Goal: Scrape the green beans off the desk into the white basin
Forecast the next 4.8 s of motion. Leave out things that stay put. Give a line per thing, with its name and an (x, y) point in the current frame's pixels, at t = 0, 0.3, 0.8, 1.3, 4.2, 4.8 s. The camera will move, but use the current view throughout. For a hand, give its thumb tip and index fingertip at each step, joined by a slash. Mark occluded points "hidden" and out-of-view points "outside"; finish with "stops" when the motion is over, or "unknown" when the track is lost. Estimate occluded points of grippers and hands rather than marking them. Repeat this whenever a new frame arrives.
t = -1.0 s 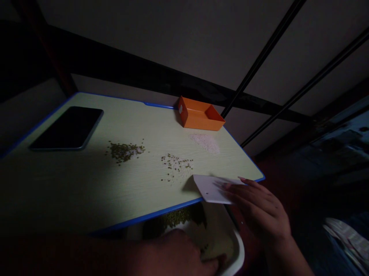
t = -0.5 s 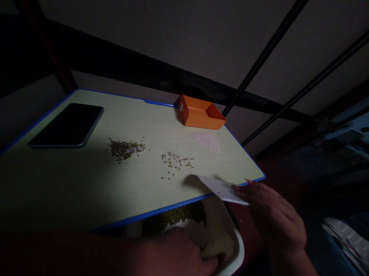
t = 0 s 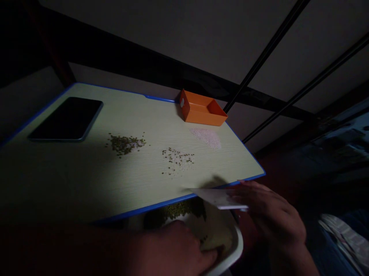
white plastic scraper: (222, 198) (223, 179) (216, 182) (190, 199) (200, 177) (235, 179)
right hand: (244, 204)/(237, 204) (242, 181)/(238, 176) (230, 175)/(229, 174) (210, 244)/(197, 215) (223, 186)/(212, 181) (252, 176)/(247, 170)

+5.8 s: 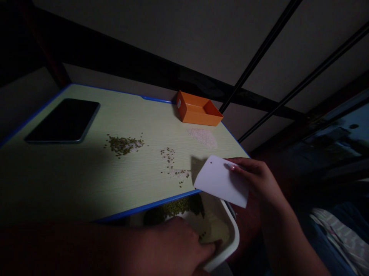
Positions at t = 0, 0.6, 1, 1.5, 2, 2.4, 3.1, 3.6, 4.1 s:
white plastic scraper: (223, 181) (215, 180) (209, 178) (215, 178) (202, 174) (197, 179) (195, 178) (191, 173) (192, 175)
small scatter of green beans: (174, 165) (174, 165) (171, 163) (172, 164) (171, 162) (168, 163) (168, 159) stops
left hand: outside/(219, 248) outside/(220, 246) outside/(219, 248) (203, 267)/(214, 254) (207, 275)/(216, 252) (201, 265)/(214, 254) (202, 268)/(212, 256) (201, 269)/(212, 255) (202, 273)/(213, 253)
right hand: (228, 166)/(223, 164) (223, 166)/(218, 164) (217, 162)/(213, 161) (223, 164)/(218, 161) (209, 160)/(204, 159) (203, 163)/(199, 161) (203, 161)/(204, 162) (199, 156)/(200, 157) (200, 159)/(201, 159)

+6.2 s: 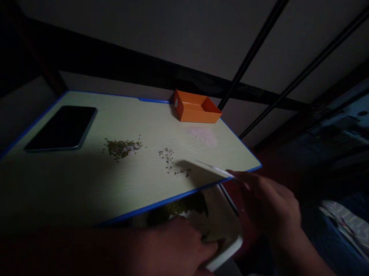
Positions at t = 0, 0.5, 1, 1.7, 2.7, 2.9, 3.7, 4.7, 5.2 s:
white plastic scraper: (214, 169) (214, 185) (211, 180) (205, 175) (205, 172) (207, 169) (202, 162) (215, 155) (209, 150)
right hand: (242, 184)/(234, 180) (240, 204)/(226, 196) (235, 193)/(226, 189) (226, 186)/(217, 182) (228, 181)/(219, 177) (228, 177)/(220, 173) (218, 170)/(211, 164) (229, 156)/(224, 155) (223, 153)/(219, 154)

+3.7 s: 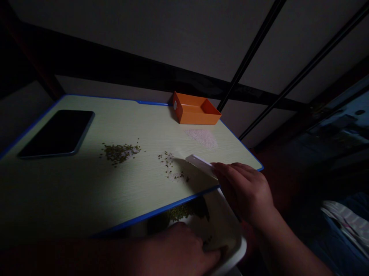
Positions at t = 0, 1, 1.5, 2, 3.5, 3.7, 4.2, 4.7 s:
white plastic scraper: (203, 166) (216, 158) (209, 153) (217, 162) (226, 164) (221, 167) (217, 175) (224, 197)
left hand: (210, 275)/(223, 260) (205, 273)/(222, 260) (211, 274)/(224, 262) (208, 275)/(216, 266) outside/(223, 264) outside/(227, 266) outside/(223, 267) outside/(217, 267)
right hand: (220, 174)/(212, 168) (230, 160)/(225, 158) (224, 156)/(220, 157) (233, 168)/(227, 169) (237, 157)/(231, 154) (227, 156)/(221, 155) (223, 163)/(217, 163) (253, 206)/(241, 200)

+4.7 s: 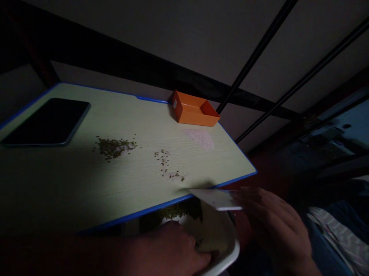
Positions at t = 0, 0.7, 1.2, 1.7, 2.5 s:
white plastic scraper: (218, 199) (209, 190) (208, 190) (204, 185) (197, 174)
left hand: outside/(206, 269) outside/(210, 268) outside/(209, 264) outside/(211, 261) outside/(210, 266)
right hand: (246, 209)/(235, 203) (231, 207)/(221, 199) (231, 206)/(221, 197) (225, 200)/(216, 193) (219, 187)/(208, 180)

